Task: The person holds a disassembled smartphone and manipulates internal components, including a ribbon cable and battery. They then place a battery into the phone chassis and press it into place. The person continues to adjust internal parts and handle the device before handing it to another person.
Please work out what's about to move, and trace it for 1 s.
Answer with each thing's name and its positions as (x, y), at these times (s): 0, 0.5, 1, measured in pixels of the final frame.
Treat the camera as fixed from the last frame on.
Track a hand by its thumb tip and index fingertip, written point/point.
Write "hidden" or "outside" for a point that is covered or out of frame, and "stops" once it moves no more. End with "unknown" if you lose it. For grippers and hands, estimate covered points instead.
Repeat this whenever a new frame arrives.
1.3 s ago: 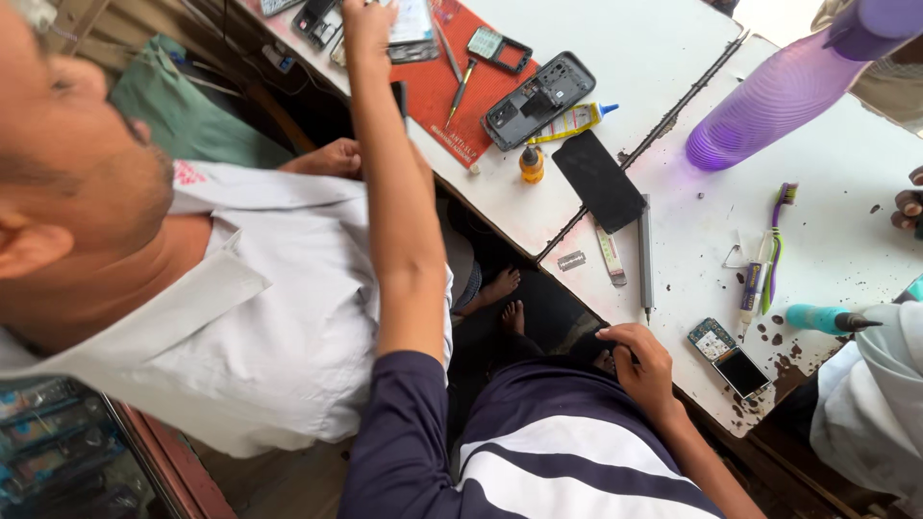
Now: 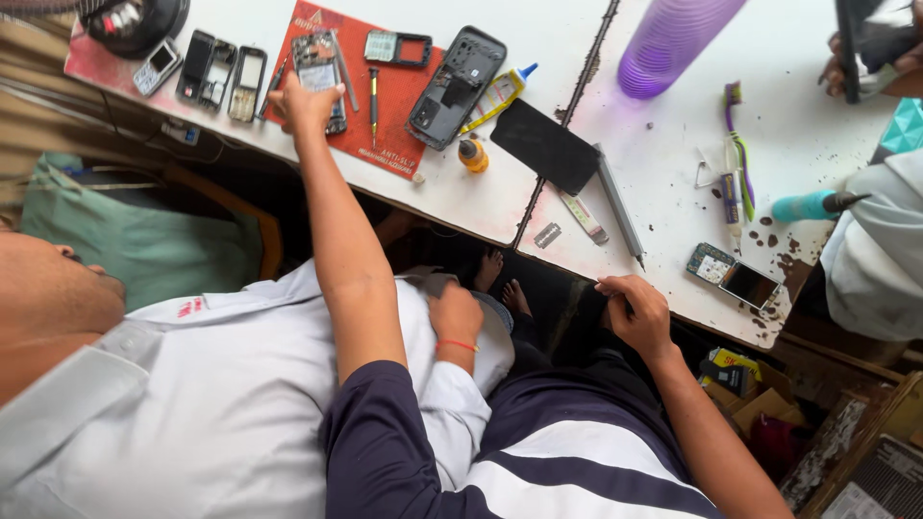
disassembled smartphone with exposed internals: (319, 79) (336, 108) (336, 108)
left hand: (337, 91)/(299, 76) (301, 118)/(295, 115) (672, 400)/(660, 418)
right hand: (616, 292)/(604, 281) (616, 296)/(604, 286) (667, 355)/(616, 356)

